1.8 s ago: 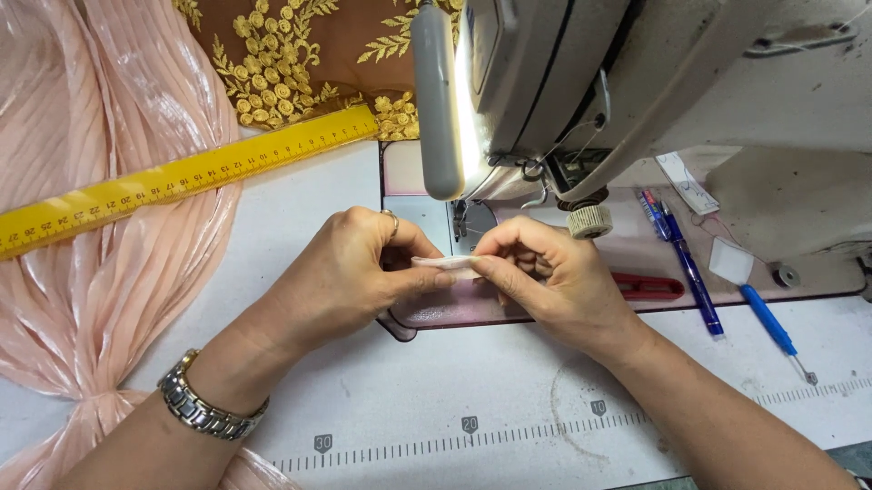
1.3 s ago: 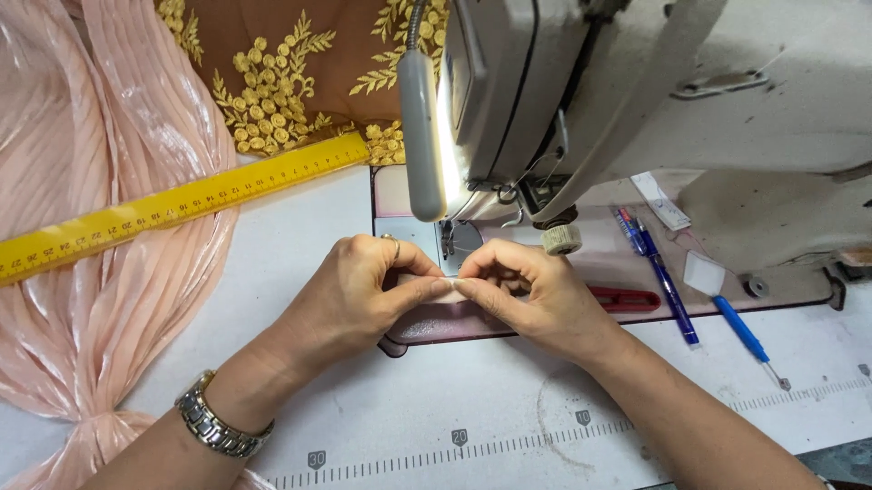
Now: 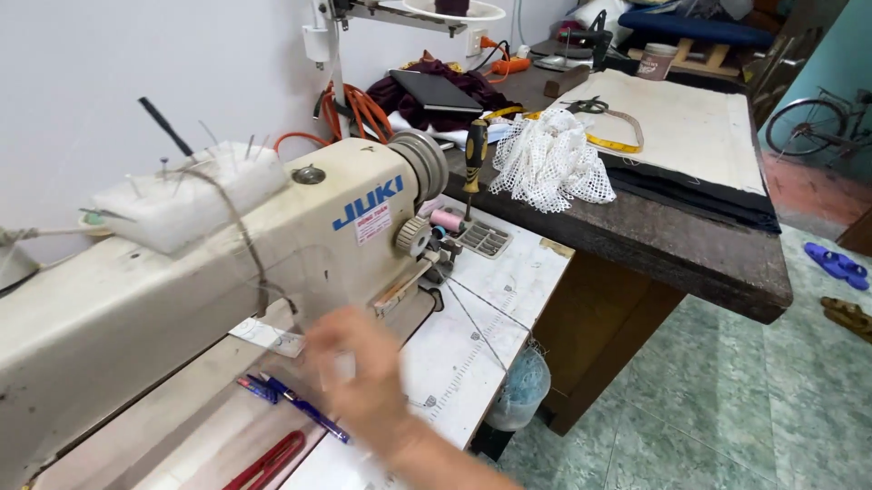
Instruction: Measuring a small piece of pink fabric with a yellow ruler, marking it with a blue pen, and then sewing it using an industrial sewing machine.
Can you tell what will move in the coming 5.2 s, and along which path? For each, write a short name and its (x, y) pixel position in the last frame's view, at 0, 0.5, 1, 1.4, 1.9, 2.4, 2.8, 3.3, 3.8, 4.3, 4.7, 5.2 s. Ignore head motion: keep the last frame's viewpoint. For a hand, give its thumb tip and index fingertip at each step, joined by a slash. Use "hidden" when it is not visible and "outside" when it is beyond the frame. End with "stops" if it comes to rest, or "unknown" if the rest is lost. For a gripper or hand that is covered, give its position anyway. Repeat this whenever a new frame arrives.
cream stitch-length dial: (413, 235) (413, 234) (413, 227) (333, 291) hidden hidden hidden hidden hidden hidden hidden hidden
right hand: (318, 343)/(311, 346) (396, 244)/(428, 220) (398, 252)/(429, 221) outside outside outside (130, 487)/(126, 460) outside outside outside outside outside

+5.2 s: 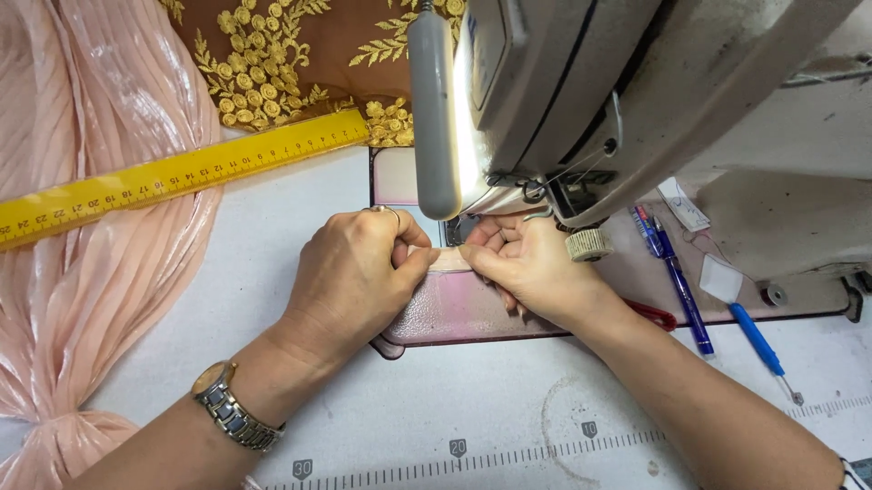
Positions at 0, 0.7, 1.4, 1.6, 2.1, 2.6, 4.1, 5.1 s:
small pink fabric piece: (448, 259) (454, 257) (457, 251) (457, 251) (459, 248) (460, 248) (458, 243) (468, 242)
left hand: (423, 251)/(423, 264) (431, 268)/(421, 294) (429, 293)/(437, 290) (429, 291)/(439, 284) (433, 289)/(444, 274) (429, 291)/(436, 290) (425, 283)/(432, 289) (438, 278)/(446, 273)
right hand: (463, 248)/(473, 254) (461, 250)/(473, 252) (462, 233)/(478, 259) (460, 232)/(481, 265) (460, 231)/(486, 269) (462, 231)/(488, 274) (494, 274)/(462, 254) (737, 258)/(732, 245)

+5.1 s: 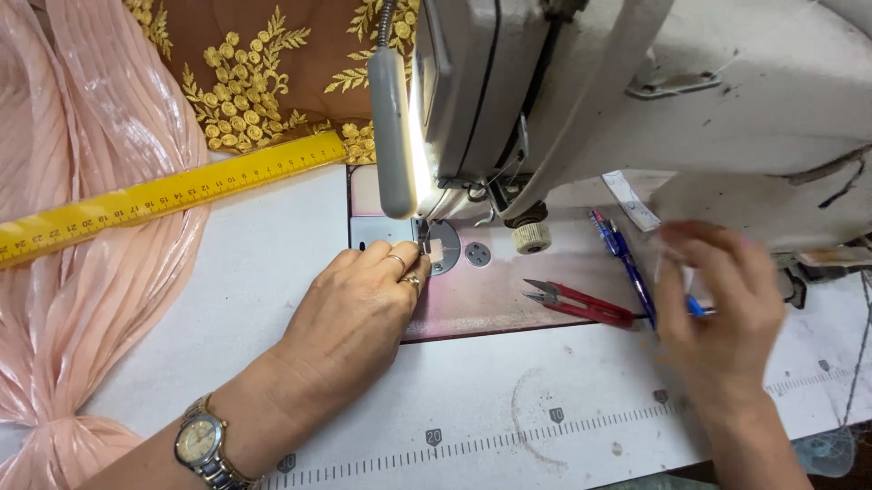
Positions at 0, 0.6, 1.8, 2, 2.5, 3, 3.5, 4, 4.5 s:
left hand: (405, 285)/(413, 280) (421, 278)/(413, 279) (409, 286)/(418, 276) (414, 284)/(416, 280) (413, 288)/(405, 297) (410, 287)/(407, 295) (408, 284)/(399, 293) (407, 276)/(397, 292) (388, 277)/(403, 284)
right hand: (667, 253)/(661, 242) (771, 284)/(810, 248) (780, 304)/(773, 271) (792, 288)/(797, 257) (458, 274)/(433, 270) (458, 268)/(432, 265) (455, 268)/(429, 265) (458, 264)/(431, 259) (468, 266)/(432, 246)

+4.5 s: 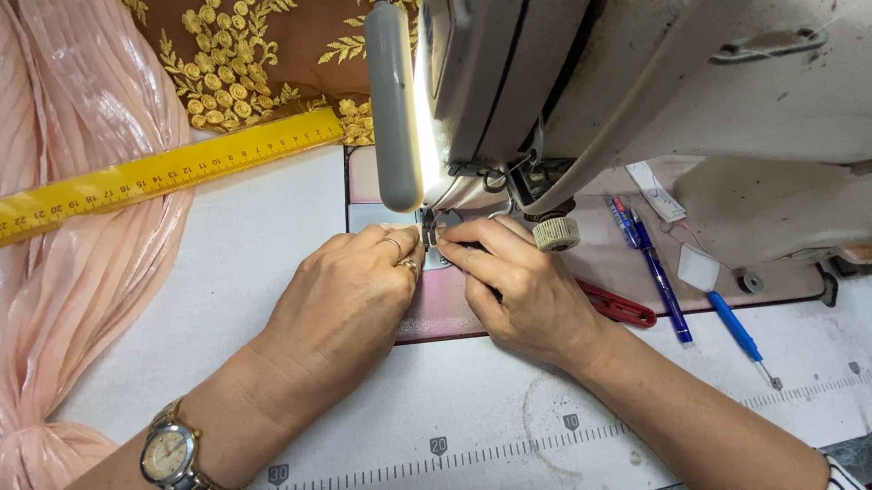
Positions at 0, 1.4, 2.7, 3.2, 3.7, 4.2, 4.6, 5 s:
small pink fabric piece: (424, 235) (415, 228) (409, 228) (410, 225) (404, 233) (380, 320) (353, 344) (347, 356)
red thread snips: (612, 305) (612, 305) (612, 305) (612, 305) (612, 305) (583, 298) (455, 425) (409, 418)
left hand: (388, 276)/(404, 283) (412, 261)/(405, 257) (387, 235)/(406, 234) (416, 230)/(397, 241) (410, 249)/(411, 244) (388, 346)/(382, 345) (362, 365)/(367, 355) (355, 378)/(367, 365)
right hand: (476, 266)/(437, 243) (830, 297)/(869, 259) outside outside outside (608, 333)/(571, 280) (454, 361)/(396, 410) (398, 357)/(369, 414)

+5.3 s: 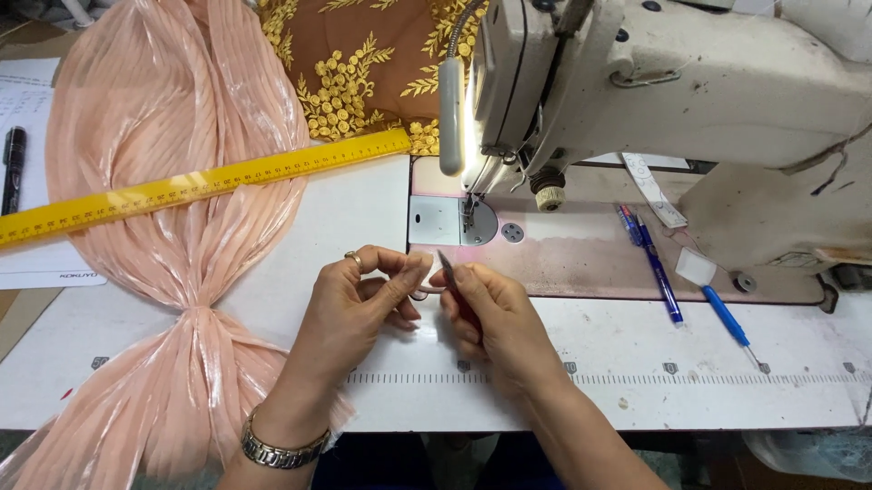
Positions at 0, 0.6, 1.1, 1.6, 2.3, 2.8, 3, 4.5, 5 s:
small pink fabric piece: (418, 265) (525, 314) (563, 335) (545, 322) (535, 314) (569, 336) (576, 344) hidden hidden
red thread snips: (459, 293) (616, 299) (658, 309) (619, 313) (573, 318) (631, 296) (657, 310) (631, 306) (631, 306)
left hand: (423, 273)/(426, 279) (533, 315)/(536, 320) (566, 339)/(563, 338) (555, 325)/(564, 297) (554, 315)/(571, 283) (574, 338)/(598, 305) (581, 349)/(604, 317) unknown
right hand: (459, 263)/(431, 291) (567, 314)/(573, 331) (613, 311)/(603, 319) (644, 275)/(619, 292) (561, 313)/(572, 333) (584, 307)/(581, 307) (614, 318)/(619, 325) (774, 317)/(766, 308) outside

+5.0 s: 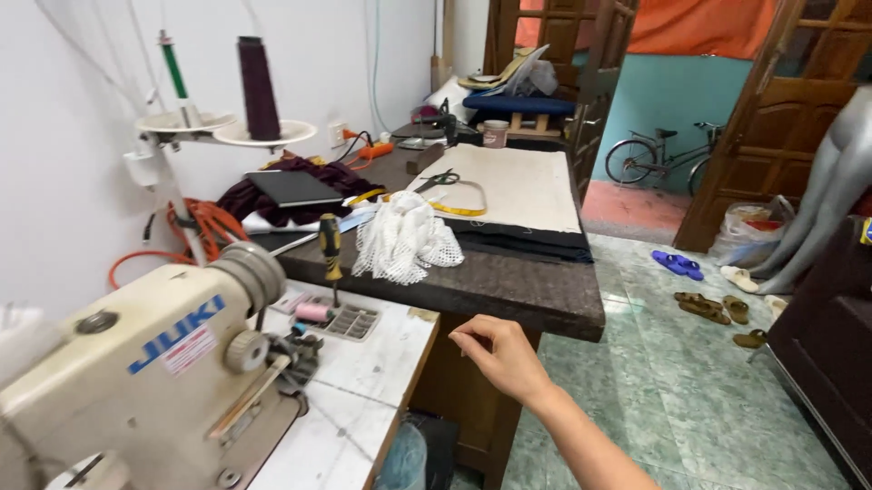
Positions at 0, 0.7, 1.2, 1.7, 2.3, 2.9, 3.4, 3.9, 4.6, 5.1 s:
small pink fabric piece: hidden (446, 315) (448, 248) (446, 253) (442, 251) (455, 270) (478, 305) (323, 476) outside outside
large green-handled scissors: (432, 181) (432, 181) (432, 181) (424, 181) (429, 180) (511, 116) (482, 265) (316, 466) outside outside
right hand: (455, 333)/(451, 341) (497, 247)/(499, 256) (465, 203)/(466, 210) (416, 196)/(403, 188) (421, 189)/(419, 186) (535, 92)/(526, 95) (471, 206)/(460, 229) outside outside outside

